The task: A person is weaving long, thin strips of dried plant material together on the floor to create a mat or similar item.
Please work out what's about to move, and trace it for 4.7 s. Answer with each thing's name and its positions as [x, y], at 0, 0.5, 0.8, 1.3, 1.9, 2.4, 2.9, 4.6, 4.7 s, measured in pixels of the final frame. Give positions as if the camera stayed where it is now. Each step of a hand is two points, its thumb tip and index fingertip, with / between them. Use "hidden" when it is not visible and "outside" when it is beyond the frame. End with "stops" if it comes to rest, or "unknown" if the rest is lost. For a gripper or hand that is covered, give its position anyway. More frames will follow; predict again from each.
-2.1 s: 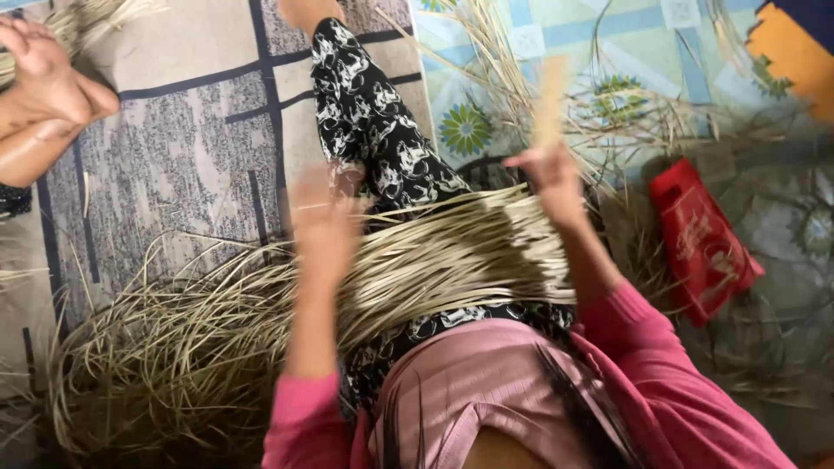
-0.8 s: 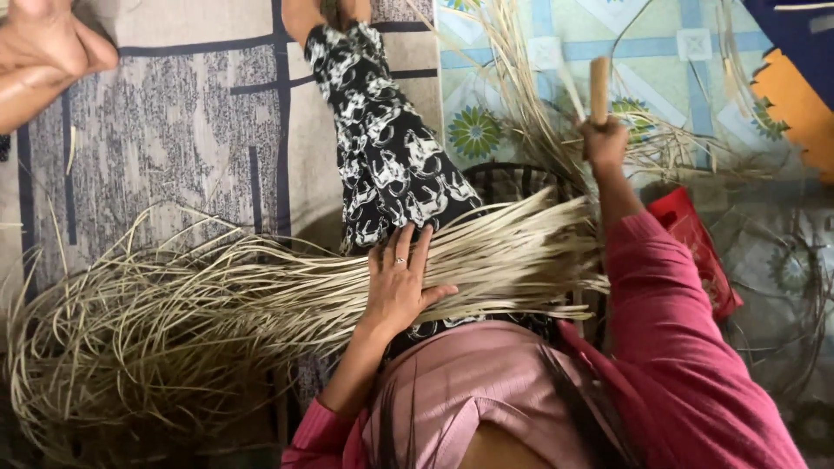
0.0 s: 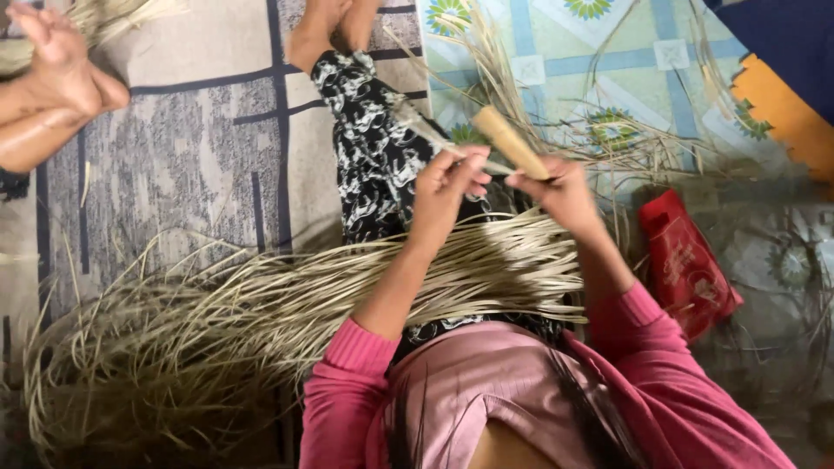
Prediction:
flat bamboo scraper stick: [512, 145] [463, 182] [493, 162] [831, 190] [440, 156] [461, 157] [485, 159] hidden hidden
long thin dried leaf strip: [450, 147] [465, 157] [499, 207] [561, 179] [455, 176] [442, 184] [419, 146] [354, 88] [376, 99]
left hand: [477, 160]/[479, 151] [400, 161]/[404, 148] [457, 206]/[461, 196] [381, 174]/[382, 168] [431, 186]/[425, 188] [420, 189]/[415, 187] [374, 166]/[363, 167] [378, 179]/[374, 169] [443, 173]/[444, 169]
right hand: [510, 182]/[518, 176] [475, 210]/[471, 224] [499, 192]/[494, 213] [833, 164]/[823, 193] [464, 193]/[462, 190] [482, 166]/[490, 196] [491, 185]/[496, 212] [780, 217]/[781, 231] [674, 158]/[660, 179]

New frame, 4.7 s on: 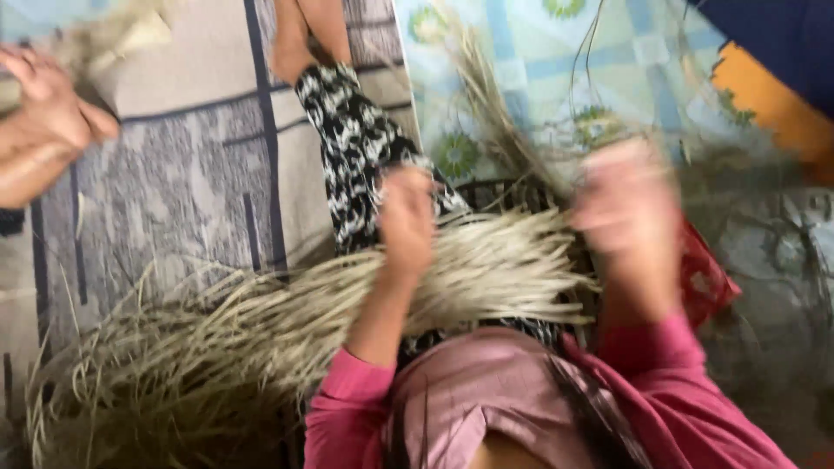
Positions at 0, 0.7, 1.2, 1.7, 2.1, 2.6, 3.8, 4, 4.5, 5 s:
flat bamboo scraper stick: hidden [471, 150] [443, 183] [417, 212] [435, 142] [560, 92] [430, 146] [515, 105] [455, 152] [402, 192]
long thin dried leaf strip: [351, 112] [516, 185] [370, 116] [314, 136] [434, 190] [421, 182] [388, 211] [400, 184] [417, 221] [434, 257]
left hand: [421, 181]/[421, 177] [486, 209]/[484, 208] [362, 163]/[359, 162] [330, 154]/[327, 156] [414, 192]/[403, 191] [293, 221]/[268, 222] [377, 216]/[380, 217] [278, 223]/[278, 224] [131, 295]/[146, 287] [418, 232]/[424, 228]
right hand: [651, 155]/[637, 177] [502, 190]/[491, 221] [688, 141]/[661, 162] [442, 237]/[447, 248] [440, 195]/[434, 185] [569, 129]/[570, 149] [458, 173]/[468, 203] [535, 136]/[539, 171] [563, 133]/[556, 148] [420, 202]/[422, 242]

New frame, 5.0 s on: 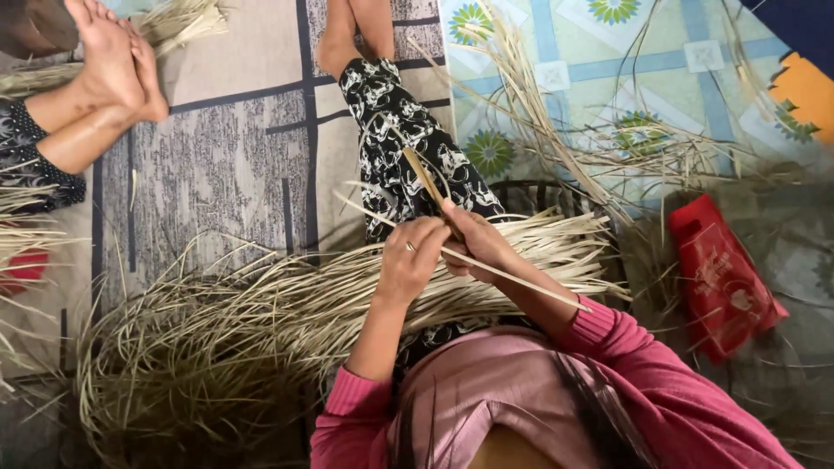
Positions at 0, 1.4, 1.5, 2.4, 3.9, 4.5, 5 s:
flat bamboo scraper stick: [430, 188] [455, 175] [463, 161] [495, 137] [510, 142] [588, 153] [538, 153]
long thin dried leaf strip: [456, 254] [334, 218] [357, 249] [423, 215] [243, 159] [414, 169] [500, 173]
left hand: [442, 229]/[449, 225] [395, 206]/[428, 203] [397, 207]/[435, 208] [370, 194]/[383, 184] [331, 170]/[324, 168] [461, 152]/[468, 143] [520, 177]/[526, 171]
right hand: [447, 198]/[446, 238] [463, 203]/[465, 225] [468, 198]/[468, 221] [506, 189]/[499, 195] [512, 177]/[506, 189] [567, 182]/[532, 155] [528, 200]/[540, 178]

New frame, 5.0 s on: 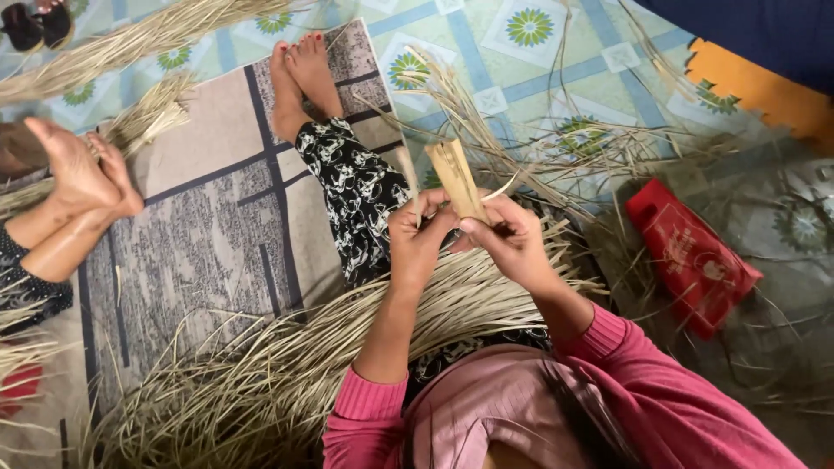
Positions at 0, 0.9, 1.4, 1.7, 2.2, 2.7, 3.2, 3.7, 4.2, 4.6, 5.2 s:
flat bamboo scraper stick: [457, 185] [558, 91] [522, 141] [493, 157] [588, 119] [580, 51] [419, 191] [420, 188] [420, 186] [397, 207] [444, 202]
long thin dried leaf strip: [430, 208] [454, 216] [235, 306] [351, 241] [368, 248] [332, 225] [403, 223] [369, 237] [282, 271] [337, 260] [313, 264]
left hand: [450, 208]/[453, 201] [396, 276]/[402, 264] [283, 248]/[301, 250] [438, 227]/[446, 221] [381, 232]/[391, 232] [342, 222]/[348, 219] [385, 217]/[395, 202] [229, 263]/[268, 259] [227, 274]/[237, 261] [321, 236]/[354, 239] [286, 244]/[296, 236]
right hand: [460, 227]/[464, 206] [554, 124]/[554, 111] [508, 174]/[506, 178] [462, 201]/[448, 199] [527, 146]/[529, 165] [579, 90]/[591, 84] [441, 197]/[420, 204] [486, 139]/[484, 147] [449, 182]/[410, 202] [420, 219]/[402, 216] [468, 197]/[428, 210]

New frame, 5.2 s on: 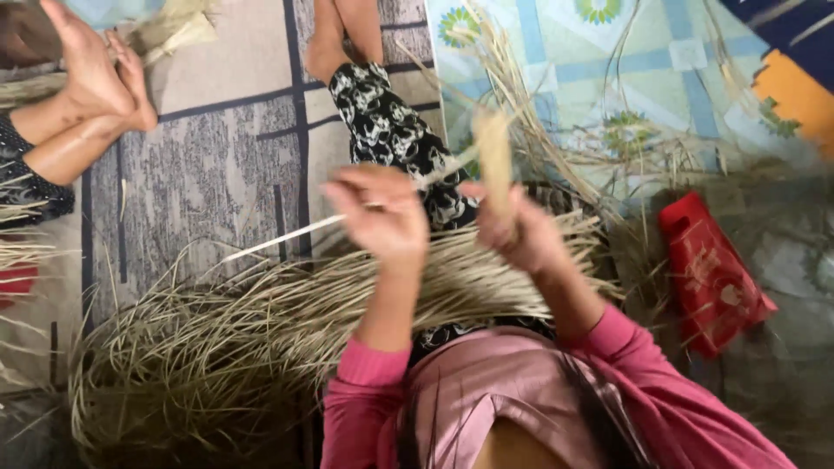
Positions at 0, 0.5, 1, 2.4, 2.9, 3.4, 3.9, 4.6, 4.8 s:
flat bamboo scraper stick: [495, 169] [559, 102] [460, 163] [479, 191] [506, 138] [585, 77] [429, 167] [477, 128] [506, 110]
long thin dried leaf strip: [349, 214] [478, 153] [476, 166] [488, 213] [486, 212] [357, 206] [435, 192] [439, 209] [410, 212]
left hand: [322, 187]/[338, 179] [397, 184]/[406, 175] [442, 182]/[445, 181] [479, 237]/[482, 234] [448, 291]/[458, 279] [94, 338]/[117, 354] [425, 198]/[429, 195] [404, 252]/[400, 246] [280, 310]/[267, 284]
right hand: [524, 168]/[475, 176] [574, 128]/[543, 120] [479, 178]/[461, 168] [502, 204]/[478, 198] [525, 163]/[513, 158] [591, 106]/[577, 100] [454, 190]/[437, 177] [501, 158]/[488, 150] [524, 142]/[510, 131]

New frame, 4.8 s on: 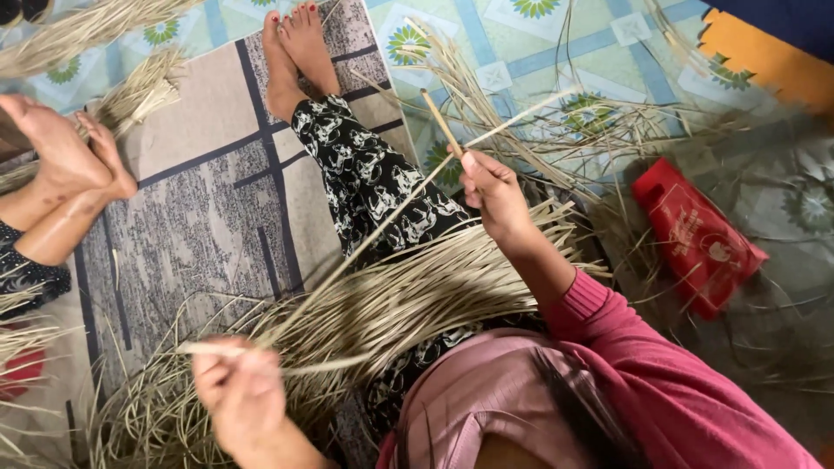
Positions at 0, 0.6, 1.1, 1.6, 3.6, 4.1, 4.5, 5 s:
flat bamboo scraper stick: [446, 130] [599, 81] [384, 259] [431, 198] [540, 166] [593, 135] [583, 121] [459, 285]
left hand: [248, 362]/[229, 340] [93, 147]/[67, 115] [395, 307]/[374, 292] [412, 244]/[408, 218] unknown
right hand: [468, 158]/[454, 149] [585, 109]/[562, 110] [399, 294]/[395, 257] [444, 231]/[433, 247] [536, 200]/[538, 195] [597, 158]/[606, 160] [574, 149]/[574, 149] [500, 253]/[491, 258]

